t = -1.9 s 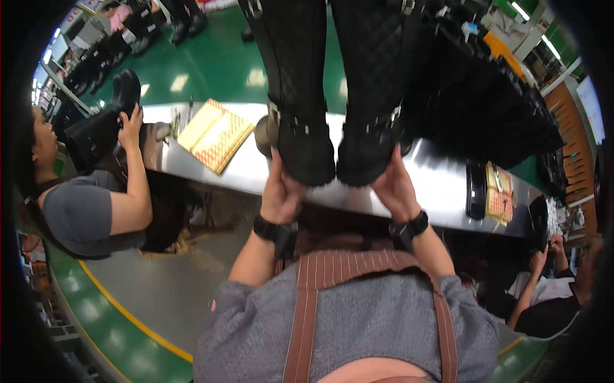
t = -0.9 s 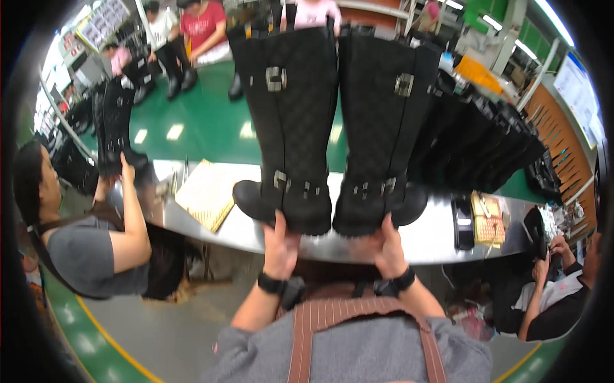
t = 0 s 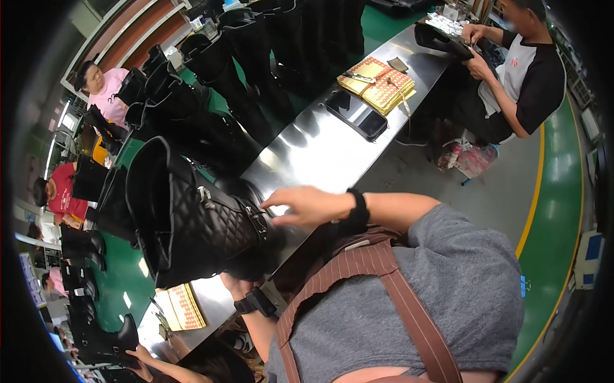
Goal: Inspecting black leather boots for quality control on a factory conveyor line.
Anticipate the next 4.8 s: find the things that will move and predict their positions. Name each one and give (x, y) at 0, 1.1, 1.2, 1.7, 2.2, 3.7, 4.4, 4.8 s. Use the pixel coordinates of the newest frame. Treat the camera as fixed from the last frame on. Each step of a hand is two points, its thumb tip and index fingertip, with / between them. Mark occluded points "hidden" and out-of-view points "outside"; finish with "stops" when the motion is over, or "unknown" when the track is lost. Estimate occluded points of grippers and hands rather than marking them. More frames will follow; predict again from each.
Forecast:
black quilted tall boot: (134, 211) hidden hidden hidden (179, 213) (110, 317) (111, 181) (105, 182)
black quilted tall boot: (197, 218) hidden hidden hidden (246, 174) (142, 274) (125, 164) (117, 152)
small red sticker: hidden (379, 61) (379, 61) (325, 32) (98, 218) hidden (106, 157) (79, 179)
right hand: (276, 220)/(267, 205) (383, 70)/(382, 66) (383, 71)/(382, 66) (340, 28)/(339, 29) (94, 222)/(100, 209) (293, 207)/(295, 207) (315, 216)/(317, 214) (314, 217)/(311, 213)

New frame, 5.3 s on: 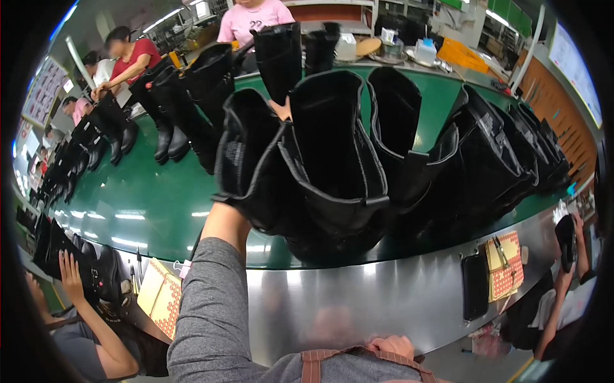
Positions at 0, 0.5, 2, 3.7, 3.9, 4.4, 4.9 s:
black quilted tall boot: (278, 62) (235, 29) outside outside (317, 320) (453, 354) (324, 360)
black quilted tall boot: (321, 48) (273, 43) (441, 309) (476, 316) (263, 343) (414, 264) (424, 287)
left hand: (287, 125)/(279, 123) (257, 55)/(246, 54) (318, 372)/(258, 381) (331, 359)/(331, 341) (331, 350)/(328, 330) (307, 344)/(307, 309) (275, 345)/(311, 330)
right hand: (370, 345)/(376, 347) (373, 342)/(376, 345) (375, 356)/(394, 333) (385, 356)/(389, 336) (376, 355)/(411, 311) (420, 315)/(391, 318) (432, 327)/(396, 326)

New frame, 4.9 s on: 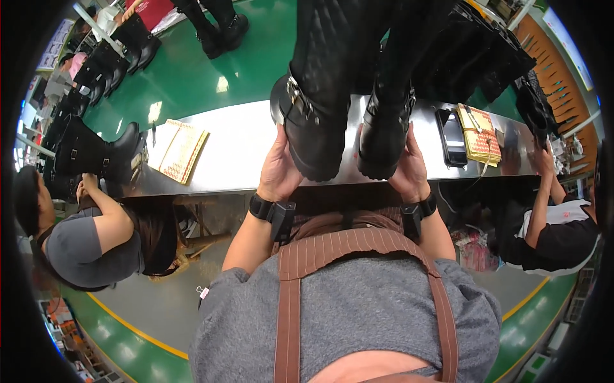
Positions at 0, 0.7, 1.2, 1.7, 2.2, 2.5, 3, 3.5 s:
black quilted tall boot: (321, 81) (302, 50) (298, 50) (304, 82) (372, 70) (415, 120) (412, 88) (407, 95)
black quilted tall boot: (395, 86) (376, 51) (379, 67) (381, 84) (459, 97) (456, 171) (441, 129) (438, 134)
left hand: (280, 126)/(310, 117) (272, 136)/(294, 125) (275, 138)/(297, 124) (271, 133)/(294, 120) (311, 144)/(317, 123) (318, 135)/(341, 136) (274, 105)/(309, 99) (292, 127)/(300, 96)

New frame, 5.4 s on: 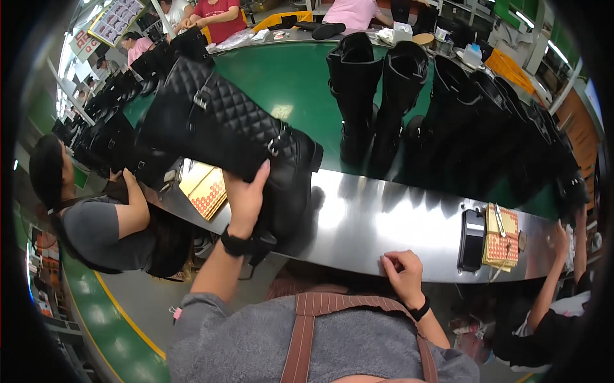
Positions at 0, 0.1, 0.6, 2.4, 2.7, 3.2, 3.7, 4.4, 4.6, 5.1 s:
black quilted tall boot: (225, 124) (254, 85) (310, 41) hidden (290, 38) (290, 38) (290, 38) hidden hidden hidden
black quilted tall boot: (269, 206) (272, 166) (328, 40) hidden (318, 37) (318, 37) (318, 37) hidden hidden hidden
black quilted tall boot: (353, 96) (353, 96) (353, 96) (305, 55) (286, 123) (273, 167) (304, 155) (314, 189) (318, 192) (286, 229)
black quilted tall boot: (398, 101) (398, 101) (398, 101) (341, 66) (341, 139) (406, 192) (478, 214) (472, 239) stops
left hand: (267, 164)/(258, 153) (280, 115)/(270, 106) (336, 70)/(320, 63) (337, 90)/(325, 85) (340, 204)/(318, 170) (317, 237)/(293, 214) (330, 224)/(307, 199) (313, 205)/(262, 154) (316, 260)/(336, 238) (254, 321)/(286, 309)
right hand: (386, 260)/(389, 257) (387, 255)/(389, 254) (390, 266)/(392, 259) (390, 248)/(392, 248) (331, 262)/(368, 206) (359, 245)/(368, 228) (439, 246)/(446, 237) (400, 273)/(404, 264) (389, 217)/(389, 185) (350, 188)/(352, 174)

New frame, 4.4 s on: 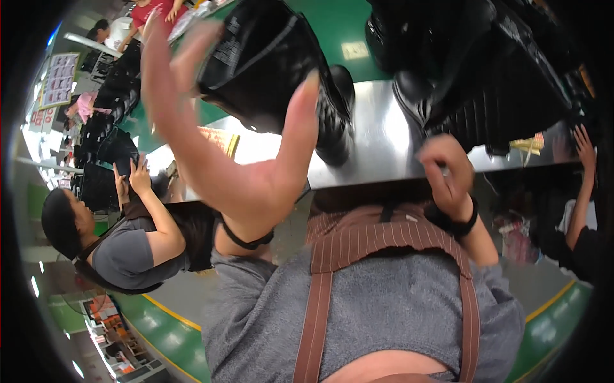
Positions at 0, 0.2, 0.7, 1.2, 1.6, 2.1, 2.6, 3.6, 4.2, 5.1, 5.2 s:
black quilted tall boot: (278, 77) (288, 83) (283, 151) (291, 86) (288, 86) (297, 81) (278, 63) (288, 68) (273, 82) (282, 73) (282, 73)
left hand: (289, 101)/(201, 62) (322, 167)/(331, 127) (280, 268)/(308, 239) (330, 125)/(243, 126) (349, 159)/(333, 139) (349, 152)/(329, 133) (332, 146)/(279, 117) (337, 134)/(303, 111) (342, 141)/(305, 123) (422, 138)/(417, 147) (428, 134)/(423, 147)
right hand: (428, 165)/(429, 154) (391, 101)/(378, 69) (340, 91)/(337, 77) (369, 131)/(375, 117) (359, 141)/(365, 151) (356, 106)/(361, 132) (330, 84)/(334, 106) (346, 107)/(346, 126) (399, 160)/(405, 166) (439, 153)/(441, 136) (439, 152)/(442, 136)

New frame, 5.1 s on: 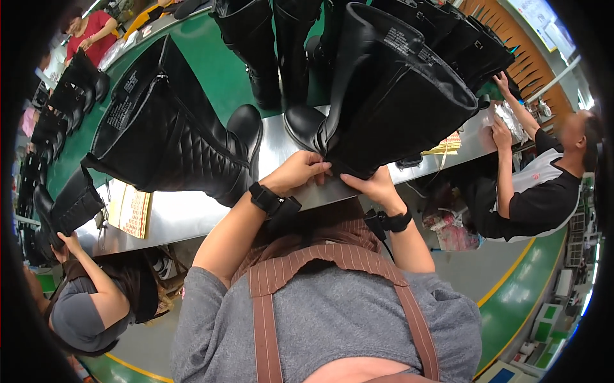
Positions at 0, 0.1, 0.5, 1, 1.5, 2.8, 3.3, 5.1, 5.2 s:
black quilted tall boot: (178, 134) (178, 134) (178, 134) (178, 134) (179, 133) (145, 203) (357, 184) (207, 83) (207, 82)
black quilted tall boot: (389, 101) (389, 97) (381, 102) (382, 99) (375, 103) (228, 191) (318, 78) (306, 62) (306, 61)
left hand: (327, 164)/(323, 174) (331, 161)/(328, 174) (365, 70)/(374, 104) (328, 143)/(337, 147) (241, 203)/(217, 171) (251, 188)/(238, 170) (246, 188)/(230, 145) (211, 185)/(220, 160) (211, 185)/(219, 161)
right hand: (345, 177)/(346, 160) (345, 176)/(347, 160) (337, 181)/(338, 158) (337, 181)/(338, 158) (337, 185)/(337, 158) (298, 174)/(309, 127) (378, 163)/(362, 128) (346, 155)/(324, 145) (347, 155)/(325, 145)

